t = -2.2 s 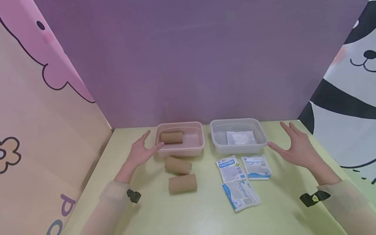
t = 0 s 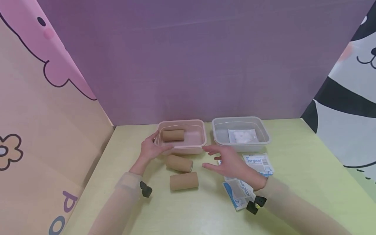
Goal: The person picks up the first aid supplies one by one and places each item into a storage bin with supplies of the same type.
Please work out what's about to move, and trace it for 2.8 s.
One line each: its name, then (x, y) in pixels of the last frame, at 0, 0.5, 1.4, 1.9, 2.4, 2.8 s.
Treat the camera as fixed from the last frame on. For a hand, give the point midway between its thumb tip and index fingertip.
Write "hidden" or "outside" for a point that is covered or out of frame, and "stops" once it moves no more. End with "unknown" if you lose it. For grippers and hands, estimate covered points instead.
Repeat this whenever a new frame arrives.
brown bandage roll: (184, 181) (184, 181) (184, 182) (185, 182) (195, 163) (197, 139)
right hand: (209, 155) (201, 163) (195, 177) (197, 177) (207, 161) (209, 140)

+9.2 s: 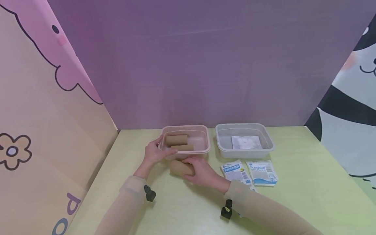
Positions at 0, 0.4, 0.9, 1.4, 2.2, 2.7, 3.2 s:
brown bandage roll: (183, 169) (186, 170) (192, 158) (200, 138) (199, 132) (197, 135) (196, 136)
right hand: (190, 167) (194, 167) (200, 156) (207, 138) (206, 133) (206, 135) (204, 136)

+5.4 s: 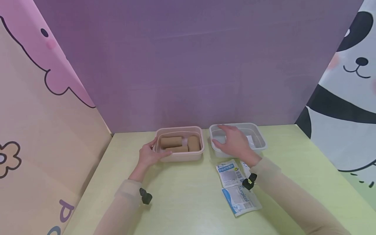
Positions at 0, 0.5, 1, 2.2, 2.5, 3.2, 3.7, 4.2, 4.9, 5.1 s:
right hand: (221, 132) (233, 131) (241, 130) (256, 131) (256, 132) (257, 133) (258, 135) stops

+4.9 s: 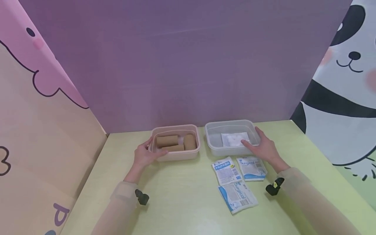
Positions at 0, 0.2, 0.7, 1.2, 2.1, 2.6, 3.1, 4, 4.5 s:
left hand: (167, 142) (167, 143) (170, 138) (189, 140) (219, 159) (224, 160) (225, 160) (233, 162) (236, 166)

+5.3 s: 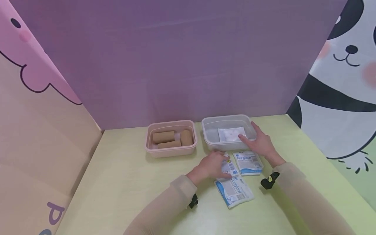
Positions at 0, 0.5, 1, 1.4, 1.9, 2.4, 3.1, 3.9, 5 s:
white and blue dressing packet with yellow mark: (226, 166) (226, 166) (227, 165) (226, 154) (227, 148) (228, 134) (229, 126) (229, 128) (223, 133)
left hand: (236, 165) (235, 165) (236, 164) (234, 154) (234, 147) (235, 135) (236, 127) stops

